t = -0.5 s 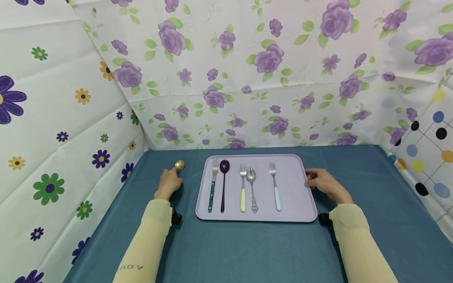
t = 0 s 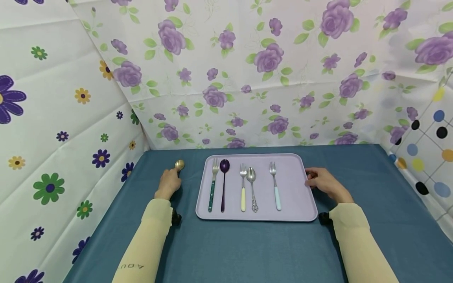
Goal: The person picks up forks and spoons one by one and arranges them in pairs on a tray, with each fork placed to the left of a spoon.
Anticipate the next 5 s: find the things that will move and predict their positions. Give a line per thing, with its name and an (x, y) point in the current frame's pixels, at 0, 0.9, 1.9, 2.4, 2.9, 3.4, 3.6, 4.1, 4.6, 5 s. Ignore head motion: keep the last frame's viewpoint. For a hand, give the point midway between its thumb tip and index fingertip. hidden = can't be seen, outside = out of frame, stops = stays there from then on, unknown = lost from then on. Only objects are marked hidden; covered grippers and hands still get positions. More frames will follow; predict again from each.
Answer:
gold spoon with dark green handle: (176, 174) (177, 173) (176, 174) (177, 173) (181, 171) (186, 170) (189, 170) (194, 169) (202, 168) (207, 168)
left hand: (177, 173) (177, 175) (177, 177) (176, 176) (181, 170) (186, 165) (189, 164) (195, 163) (203, 161) (207, 161)

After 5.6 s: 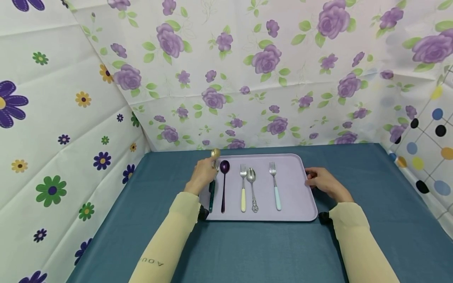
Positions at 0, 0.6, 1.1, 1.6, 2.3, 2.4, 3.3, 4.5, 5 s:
gold spoon with dark green handle: (213, 169) (224, 168) (232, 168) (245, 169) (259, 171) (260, 171) (276, 177) hidden (286, 184)
left hand: (214, 162) (225, 161) (232, 161) (245, 162) (258, 164) (259, 165) (272, 176) unknown

